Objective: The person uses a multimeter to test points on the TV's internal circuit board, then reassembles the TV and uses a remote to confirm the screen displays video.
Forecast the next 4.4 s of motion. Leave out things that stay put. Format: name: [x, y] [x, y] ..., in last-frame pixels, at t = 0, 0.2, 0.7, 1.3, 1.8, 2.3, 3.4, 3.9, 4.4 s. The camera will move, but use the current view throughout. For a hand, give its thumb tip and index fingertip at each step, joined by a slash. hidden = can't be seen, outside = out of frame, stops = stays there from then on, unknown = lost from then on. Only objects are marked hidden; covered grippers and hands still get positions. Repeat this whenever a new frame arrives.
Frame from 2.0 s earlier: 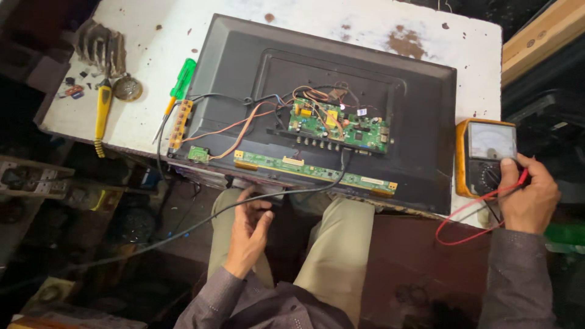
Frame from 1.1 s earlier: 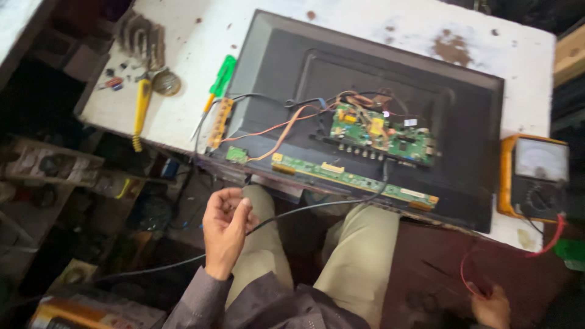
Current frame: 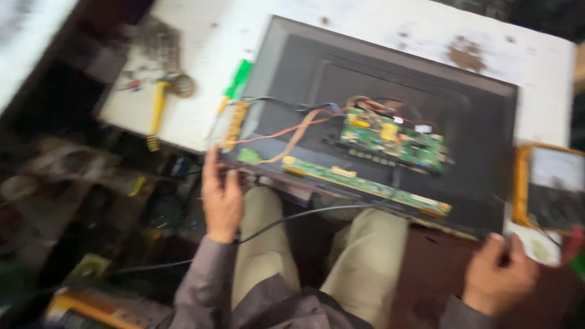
black flat-screen TV: [375, 130] [381, 135] [387, 129] [368, 134] [362, 142] [380, 158] [419, 42] [427, 41] [440, 39]
green-handled screwdriver: [230, 91] [230, 91] [225, 88] [219, 77] stops
left hand: [234, 171]/[215, 144] [206, 165]/[196, 148] [197, 124]/[194, 130] [232, 165]/[217, 145] [211, 174]/[203, 170] [136, 125]/[153, 120] unknown
right hand: [496, 247]/[509, 242] [499, 234]/[510, 225] [498, 238]/[501, 230] [496, 238]/[503, 229] [489, 254]/[498, 256] outside outside unknown

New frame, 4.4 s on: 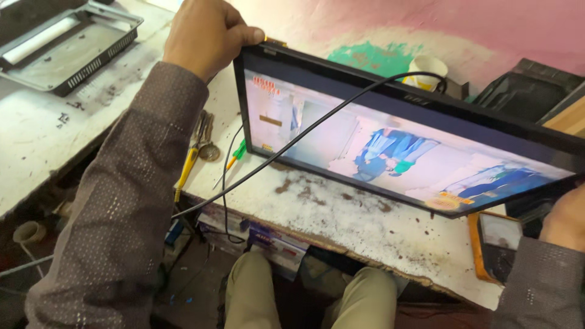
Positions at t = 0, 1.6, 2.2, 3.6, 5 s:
black flat-screen TV: [402, 137] hidden [374, 135] [394, 140] [359, 153]
remote control in plastic wrap: hidden outside hidden [349, 94] [467, 252]
left hand: [258, 34]/[243, 36] outside unknown

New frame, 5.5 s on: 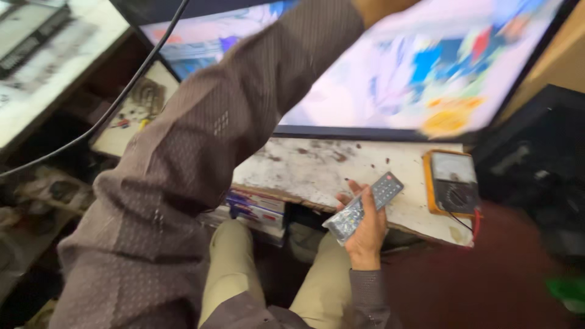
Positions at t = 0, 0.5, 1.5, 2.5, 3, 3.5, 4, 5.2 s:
black flat-screen TV: hidden hidden [329, 87] [314, 135] [311, 134] [289, 128] [284, 130] [295, 125]
remote control in plastic wrap: [364, 207] [359, 176] [427, 105] [397, 78] [385, 83] [395, 147] [442, 261] [434, 227]
right hand: [369, 191]/[364, 187] [370, 156]/[369, 151] [413, 98]/[425, 85] [386, 83]/[392, 73] [377, 91]/[388, 90] [399, 146]/[397, 140] [449, 248]/[449, 245] [434, 214]/[438, 213]

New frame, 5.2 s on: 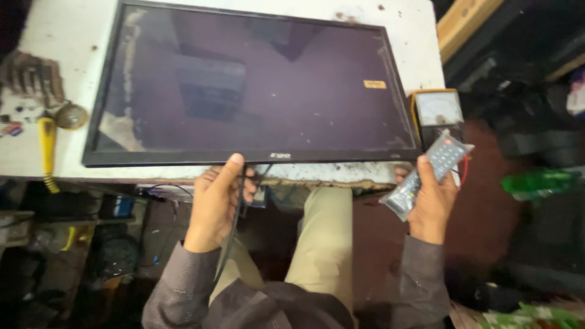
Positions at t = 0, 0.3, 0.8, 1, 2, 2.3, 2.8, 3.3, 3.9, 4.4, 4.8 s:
black flat-screen TV: [251, 84] [255, 83] [256, 82] [257, 82] [267, 112] stops
remote control in plastic wrap: [426, 175] [426, 174] [427, 174] [430, 182] [396, 241] [391, 241] [384, 235] [376, 232] [382, 246] stops
left hand: [235, 158]/[248, 171] [236, 157]/[250, 174] [236, 157]/[248, 169] [236, 159]/[247, 170] [225, 203]/[224, 222] [298, 271]/[285, 280] [368, 273]/[371, 250] [366, 275]/[369, 262] [368, 288]/[367, 277] stops
right hand: [422, 158]/[426, 155] [423, 157]/[426, 153] [423, 156]/[426, 152] [429, 166]/[430, 160] [403, 231]/[389, 213] [398, 235]/[384, 213] [393, 242]/[381, 210] [387, 241]/[374, 208] [399, 227]/[383, 204] stops

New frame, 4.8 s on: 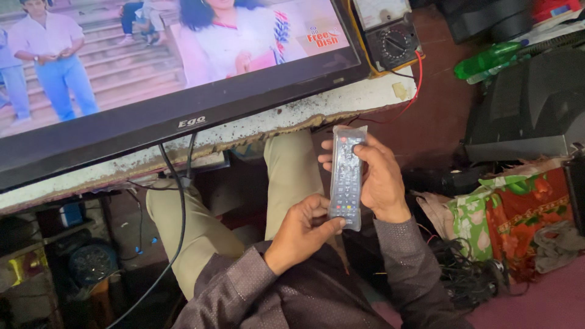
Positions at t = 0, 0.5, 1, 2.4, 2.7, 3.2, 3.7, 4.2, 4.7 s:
remote control in plastic wrap: [347, 177] [345, 175] [348, 191] [334, 181] [326, 175] [328, 174] [328, 175] [350, 173] [348, 184]
left hand: [342, 222]/[338, 213] [340, 220]/[337, 211] [354, 237]/[355, 213] [346, 227]/[342, 196] [339, 221]/[334, 186] [339, 219]/[336, 188] [339, 219]/[336, 188] [356, 217]/[354, 182] [359, 225]/[354, 188]
right hand: [360, 149]/[337, 130] [359, 149]/[337, 135] [354, 145]/[327, 140] [348, 166]/[326, 149] [336, 191]/[317, 162] [337, 192]/[316, 167] [334, 185]/[316, 166] [352, 176]/[333, 161] [354, 180]/[333, 170]

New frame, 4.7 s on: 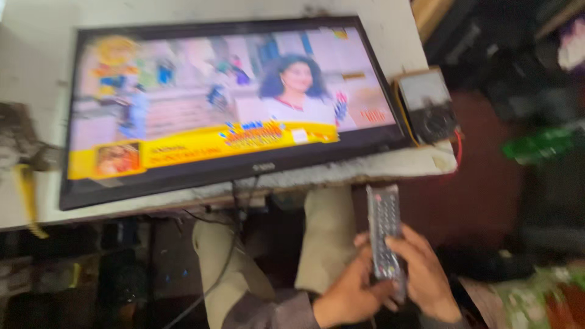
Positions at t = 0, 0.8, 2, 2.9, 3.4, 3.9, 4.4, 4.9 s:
remote control in plastic wrap: [387, 242] [390, 238] [388, 233] [398, 240] [401, 233] [401, 232] [394, 228] [394, 229]
left hand: [396, 286]/[392, 248] [383, 276]/[376, 240] [397, 278]/[393, 231] [409, 286]/[406, 242] [409, 280]/[407, 241] [410, 277]/[403, 233] [410, 268]/[404, 232] [407, 267]/[403, 231]
right hand: [393, 239]/[373, 226] [395, 215]/[383, 204] [397, 227]/[377, 203] [405, 239]/[386, 225] [408, 232]/[387, 217] [406, 229]/[386, 215] [397, 218]/[375, 211] [399, 221]/[379, 210]

